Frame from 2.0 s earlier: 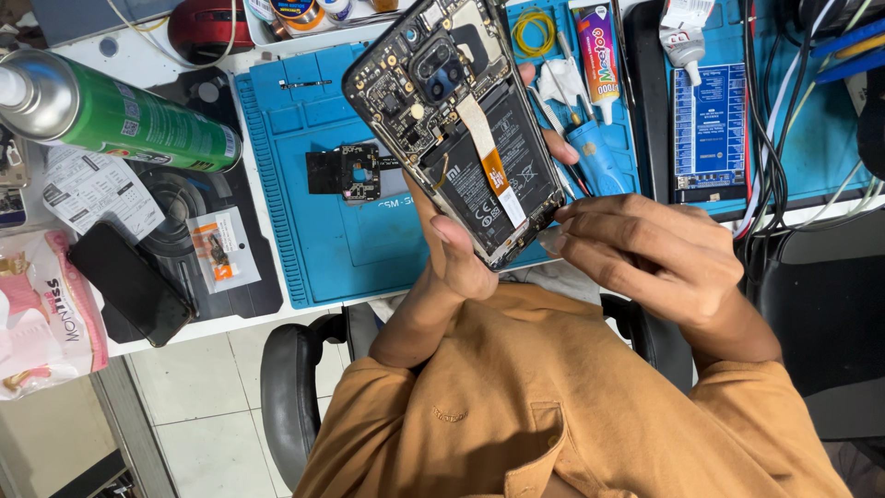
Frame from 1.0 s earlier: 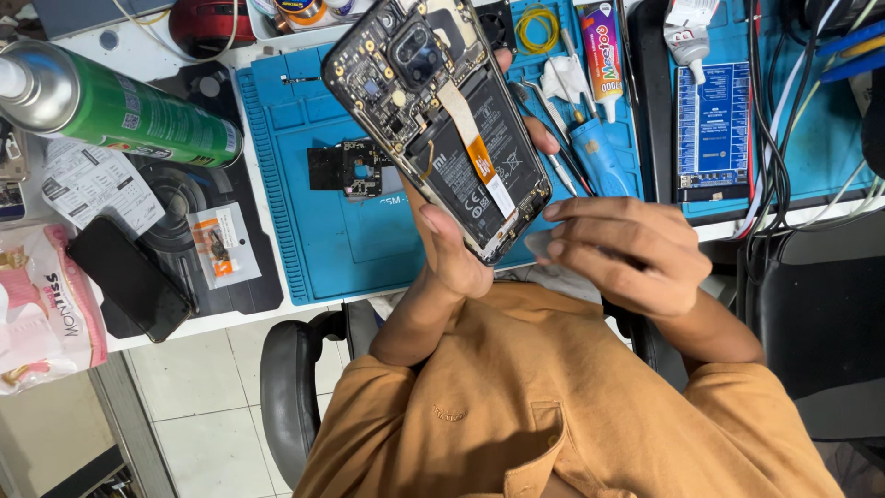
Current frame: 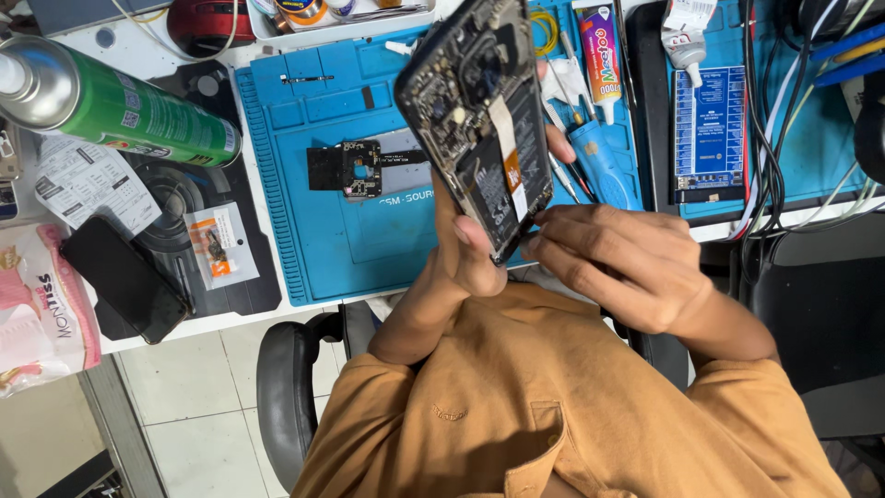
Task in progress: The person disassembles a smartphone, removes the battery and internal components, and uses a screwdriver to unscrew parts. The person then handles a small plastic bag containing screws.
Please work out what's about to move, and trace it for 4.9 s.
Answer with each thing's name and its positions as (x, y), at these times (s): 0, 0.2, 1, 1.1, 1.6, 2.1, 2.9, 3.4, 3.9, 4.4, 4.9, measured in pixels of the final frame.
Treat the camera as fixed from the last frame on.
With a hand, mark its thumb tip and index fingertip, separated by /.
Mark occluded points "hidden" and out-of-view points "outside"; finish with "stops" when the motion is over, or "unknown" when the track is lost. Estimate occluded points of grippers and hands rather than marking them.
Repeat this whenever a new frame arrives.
opened smartphone with exposed battery: (481, 125) (458, 124) (432, 161) (425, 189) (423, 269) (411, 285) (411, 280) (426, 276) (436, 291) (433, 291) (436, 270)
small charging port circuit board: (524, 228) (516, 225) (531, 204) (528, 199) (519, 211) (506, 208) (505, 206) (518, 208) (516, 206) (512, 202) (504, 190)
left hand: (461, 226)/(500, 83) (441, 219)/(464, 76) (463, 272)/(449, 102) (481, 289)/(442, 114) (552, 264)/(512, 179) (531, 264)/(534, 217) (500, 284)/(467, 237) (491, 296)/(407, 263) (478, 339)/(410, 240) (499, 295)/(444, 239) (530, 270)/(517, 224)
right hand: (545, 256)/(541, 235) (541, 258)/(539, 235) (531, 255)/(562, 256) (526, 253)/(556, 254) (519, 251)/(545, 254) (512, 253)/(540, 250) (515, 246)/(540, 251) (532, 222)/(540, 189) (524, 237)/(526, 209) (519, 255)/(518, 212) (526, 251)/(515, 202)

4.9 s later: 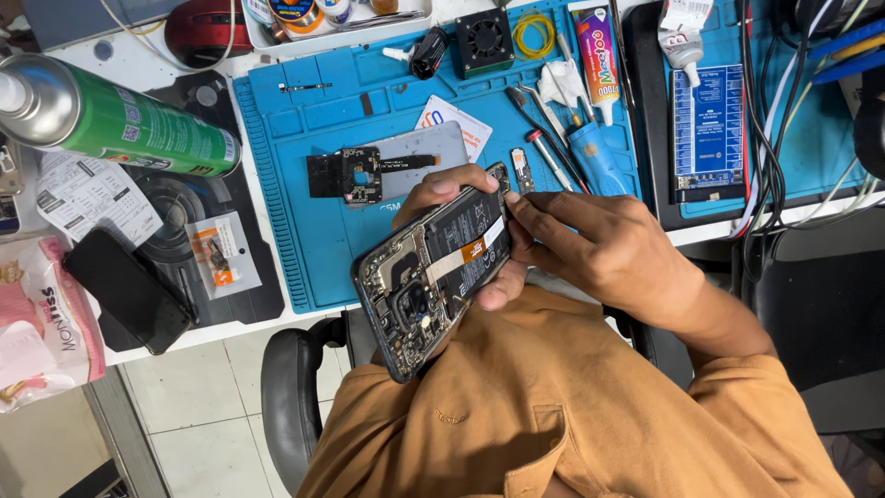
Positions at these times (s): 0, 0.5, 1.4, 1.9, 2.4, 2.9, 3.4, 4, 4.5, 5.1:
opened smartphone with exposed battery: (434, 268) (408, 258) (397, 266) (413, 281) (417, 282) (407, 278) (392, 272) (401, 283) (387, 248) (401, 315)
thin gray pry pick: hidden hidden (508, 234) (515, 239) (518, 241) (511, 237) (500, 234) (530, 227) (590, 185) (586, 198)
small charging port circuit board: (501, 187) (501, 201) (507, 210) (513, 221) (515, 220) (511, 217) (498, 211) (517, 212) (556, 178) (555, 199)
left hand: (528, 267)/(514, 221) (479, 273)/(420, 203) (474, 279)/(494, 260) (498, 267)/(484, 232) (498, 299)/(476, 282) (493, 282)/(485, 248) (476, 264)/(453, 206) (493, 307)/(473, 274) (432, 275)/(440, 201) (427, 304)/(477, 221)
right hand: (525, 248)/(512, 199) (513, 247)/(515, 206) (520, 249)/(524, 233) (528, 244)/(537, 227) (516, 258)/(530, 243) (511, 253)/(520, 244) (498, 248)/(505, 241) (517, 244)/(542, 237) (571, 194)/(592, 189) (569, 206)/(586, 206)

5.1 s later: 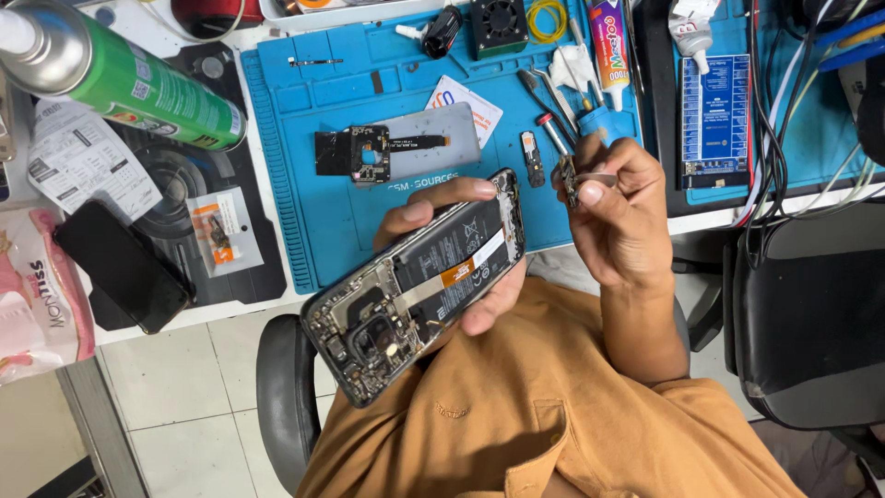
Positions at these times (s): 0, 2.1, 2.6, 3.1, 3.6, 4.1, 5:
opened smartphone with exposed battery: (419, 285) (305, 126) (311, 127) (309, 142) (323, 161) (332, 168) (319, 107)
thin gray pry pick: (599, 181) (482, 186) stops
small charging port circuit board: (568, 181) (470, 201) stops
dark cleaning toothbrush: (556, 116) (556, 116) (556, 116) (556, 116) (556, 116) (549, 110) outside
left hand: (448, 272)/(497, 193) (251, 152)/(286, 69) (261, 150)/(295, 75) (258, 165)/(294, 89) (269, 180)/(295, 110) (282, 183)/(311, 117) (263, 131)/(304, 54)

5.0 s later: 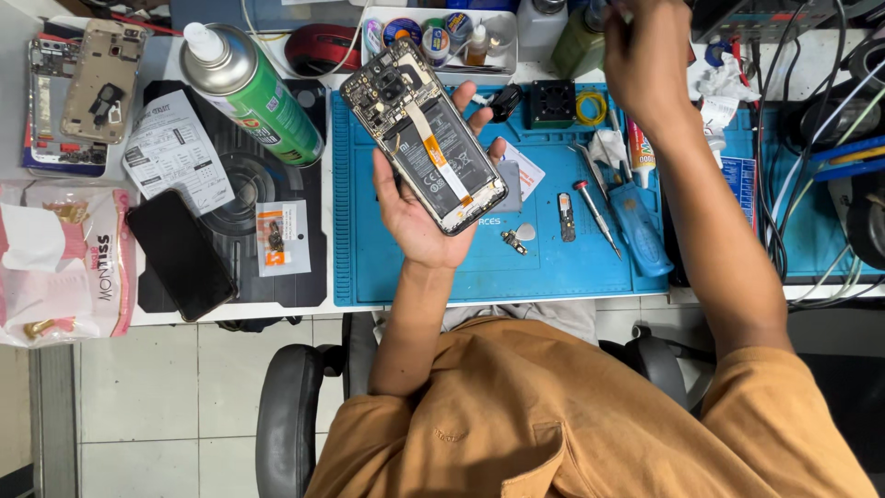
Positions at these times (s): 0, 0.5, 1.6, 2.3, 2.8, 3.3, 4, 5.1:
opened smartphone with exposed battery: (425, 136) (424, 115) (444, 121) (448, 131) (454, 134) (451, 134) (456, 127) (448, 112)
dark cleaning toothbrush: (617, 14) (575, 189) (584, 200) (593, 214) (599, 202) (616, 192) (584, 219) (676, 121)
left hand: (372, 147)/(426, 93) (366, 164)/(453, 90) (388, 174)/(476, 92) (392, 188)/(496, 106) (398, 197)/(512, 112) (397, 199)/(498, 105) (398, 175)/(505, 100) (386, 138)/(496, 80)
right hand: (614, 10)/outside (577, 206)/(566, 179) (580, 215)/(562, 193) (594, 228)/(575, 194) (604, 220)/(584, 191) (619, 200)/(611, 168) (592, 226)/(572, 203) (687, 138)/(676, 114)

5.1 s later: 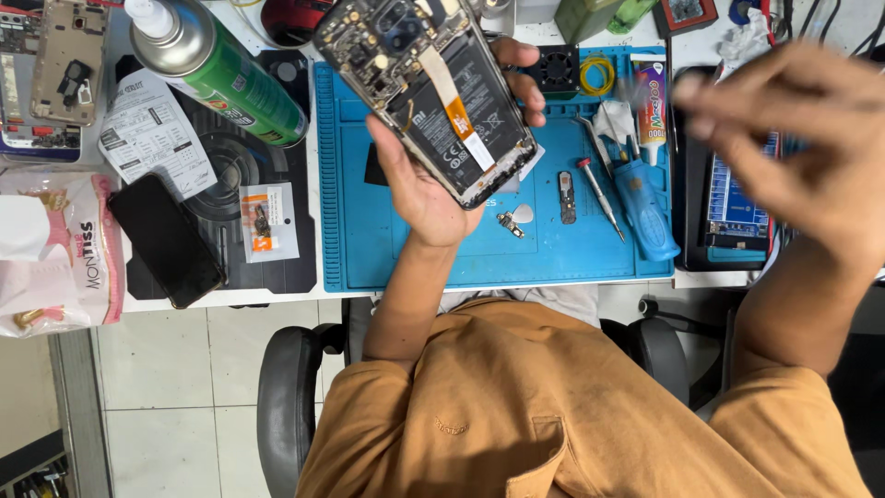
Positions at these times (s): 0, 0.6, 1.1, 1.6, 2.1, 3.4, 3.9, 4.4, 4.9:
opened smartphone with exposed battery: (429, 91) (396, 106) (414, 172) (383, 152) (441, 102) (453, 97) (451, 103) (451, 99) (440, 97)
dark cleaning toothbrush: (691, 97) (664, 46) (643, 9) (564, 141) (577, 145) (567, 177) (559, 197) (576, 182) (605, 175)
left hand: (360, 122)/(482, 53) (336, 172)/(466, 69) (380, 251)/(454, 94) (326, 227)/(436, 100) (377, 105)/(443, 58) (396, 95)/(465, 57) (391, 107)/(453, 61) (386, 112)/(453, 71) (368, 114)/(443, 72)

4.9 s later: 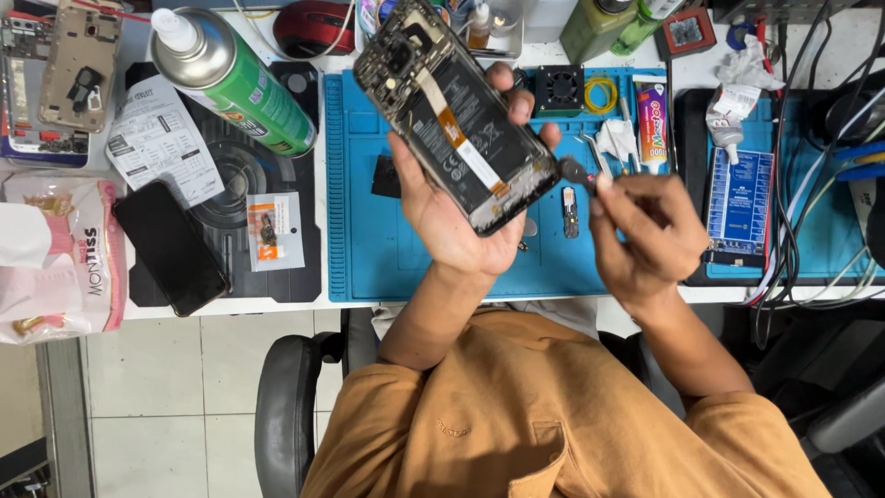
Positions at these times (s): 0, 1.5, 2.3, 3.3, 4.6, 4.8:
opened smartphone with exposed battery: (456, 118) (467, 189) (462, 172) (453, 147) (551, 114) (560, 119)
dark cleaning toothbrush: (613, 196) (608, 223) (635, 207) (613, 225) (599, 222) (626, 216)
left hand: (383, 132)/(461, 94) (413, 265)/(543, 147) (391, 246)/(533, 146) (384, 216)/(520, 126) (445, 117)/(613, 108) (451, 132)/(619, 117)
right hand: (592, 197)/(595, 184) (612, 229)/(603, 204) (634, 219)/(627, 196) (617, 230)/(610, 204) (629, 210)/(580, 209) (647, 208)/(605, 203)

